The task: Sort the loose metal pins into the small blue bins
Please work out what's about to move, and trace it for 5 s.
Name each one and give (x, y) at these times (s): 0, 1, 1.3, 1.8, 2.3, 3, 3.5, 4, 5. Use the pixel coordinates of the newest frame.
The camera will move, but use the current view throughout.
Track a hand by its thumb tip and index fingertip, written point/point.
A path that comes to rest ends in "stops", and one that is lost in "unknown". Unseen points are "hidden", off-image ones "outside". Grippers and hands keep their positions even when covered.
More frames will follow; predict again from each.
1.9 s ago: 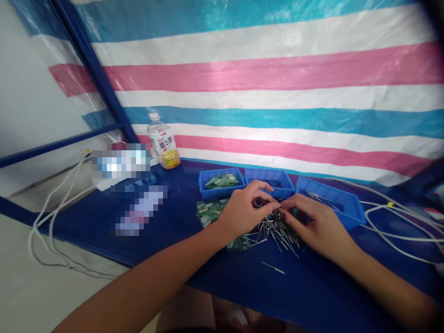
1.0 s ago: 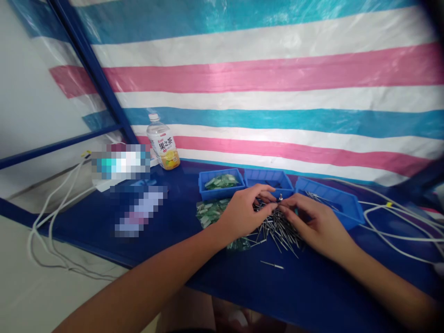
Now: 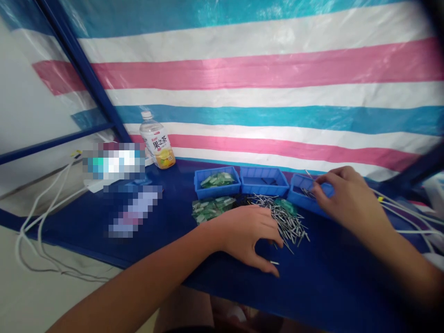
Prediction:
thin metal pin: hidden hidden (276, 206) (271, 206) (268, 199) (274, 206) (282, 203) (274, 207) (274, 205)
left hand: (281, 280)/(284, 255) (273, 208)/(280, 199) (273, 210)/(280, 197) (272, 209)/(274, 191) (271, 204)/(269, 186) (275, 207)/(273, 189) (276, 204)/(278, 195) (274, 207)/(279, 199) (273, 207)/(274, 206)
right hand: (314, 185)/(317, 184) (288, 206)/(282, 200) (283, 210)/(279, 208) (278, 213)/(276, 212) (281, 208)/(278, 207) (282, 212)/(279, 212) (287, 207)/(284, 200) (282, 212)/(277, 208) (282, 212)/(277, 211)

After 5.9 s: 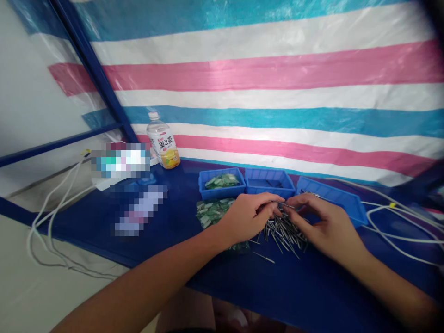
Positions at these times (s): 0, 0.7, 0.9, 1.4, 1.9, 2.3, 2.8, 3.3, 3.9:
thin metal pin: (285, 205) (276, 205) (276, 203) (278, 204) (304, 192) hidden hidden hidden hidden
left hand: (273, 206)/(286, 202) (276, 207)/(276, 205) (276, 210)/(271, 204) (279, 207)/(273, 200) (282, 227)/(288, 211) (269, 216)/(277, 209) (270, 207)/(277, 205) (278, 203)/(280, 203) (280, 207)/(284, 206)
right hand: (288, 211)/(287, 209) (283, 215)/(278, 208) (286, 212)/(282, 202) (283, 213)/(277, 212) (311, 192)/(315, 192) (295, 203)/(294, 202) (294, 208)/(290, 208) (292, 210)/(288, 205) (287, 215)/(286, 214)

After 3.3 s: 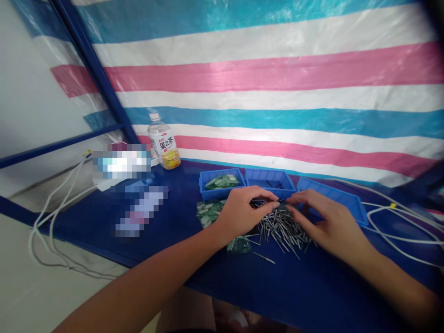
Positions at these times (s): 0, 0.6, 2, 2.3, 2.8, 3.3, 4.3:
left hand: (278, 204)/(280, 203) (281, 208)/(284, 206) (270, 206)/(279, 208) (271, 208)/(278, 209) (278, 210)/(280, 202) (281, 210)/(283, 197) (276, 210)/(264, 200)
right hand: (292, 210)/(288, 205) (288, 216)/(286, 215) (289, 211)/(285, 204) (290, 212)/(286, 205) (286, 215)/(284, 212) (292, 212)/(287, 199) (284, 220)/(278, 210)

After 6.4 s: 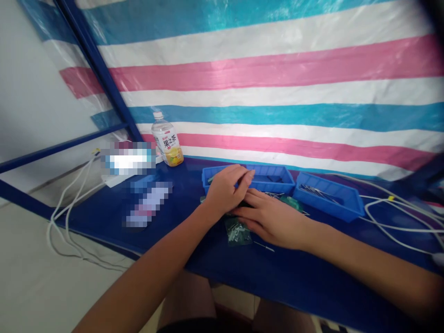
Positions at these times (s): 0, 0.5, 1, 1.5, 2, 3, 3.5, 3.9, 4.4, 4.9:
small green plastic packet: hidden hidden hidden (260, 186) (274, 187) (275, 189) (277, 188) (281, 191) stops
left hand: (253, 174)/(252, 181) (249, 170)/(250, 177) (256, 175)/(258, 169) (266, 192)/(271, 183) (271, 191)/(275, 187) (275, 200)/(273, 188) (275, 200)/(272, 186) (274, 197)/(270, 182) stops
right hand: (243, 221)/(229, 217) (237, 209)/(231, 210) (256, 188)/(250, 189) (274, 191)/(266, 189) (279, 196)/(279, 186) (281, 199)/(279, 190) (280, 198)/(282, 187) (277, 199)/(279, 192) (278, 198)/(279, 190) (279, 197)/(281, 187)

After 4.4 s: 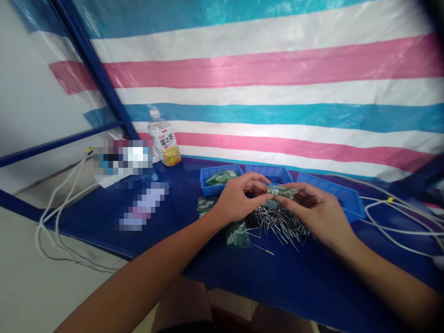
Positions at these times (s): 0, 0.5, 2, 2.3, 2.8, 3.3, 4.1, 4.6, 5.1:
small green plastic packet: (280, 191) (280, 192) (284, 190) (264, 185) (272, 194) (276, 190) (264, 187) (271, 195) (272, 185)
left hand: (274, 200)/(270, 187) (275, 200)/(269, 185) (276, 201)/(277, 192) (272, 196)/(271, 180) (271, 200)/(275, 185) (273, 197)/(270, 181) (268, 191)/(272, 189) (267, 194)/(268, 190) (266, 189)/(268, 184)
right hand: (278, 200)/(279, 192) (279, 200)/(281, 189) (283, 195)/(284, 187) (280, 200)/(270, 186) (278, 201)/(275, 191) (278, 200)/(280, 192) (283, 193)/(281, 189) (283, 198)/(282, 192) (279, 202)/(274, 197)

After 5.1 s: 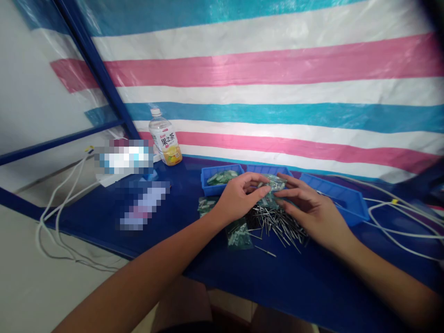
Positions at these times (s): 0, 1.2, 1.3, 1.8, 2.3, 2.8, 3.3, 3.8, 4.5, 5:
small green plastic packet: (275, 185) (230, 174) stops
small green plastic packet: hidden hidden hidden (274, 198) (280, 201) (286, 199) (286, 199) (286, 200) (285, 199) (285, 192)
left hand: (267, 189)/(270, 185) (265, 196)/(270, 186) (268, 199)/(275, 175) (279, 212)/(280, 195) (280, 211)/(273, 194) (281, 205)/(279, 192) (283, 209)/(276, 193) (282, 210)/(276, 192) (284, 213)/(280, 194) (280, 199)/(274, 185)
right hand: (281, 202)/(276, 198) (276, 210)/(266, 197) (281, 206)/(269, 195) (285, 207)/(281, 193) (286, 209)/(286, 200) (287, 208)/(285, 204) (288, 207)/(287, 198) (287, 207)/(285, 195) (288, 207)/(287, 196) (287, 202)/(290, 193)

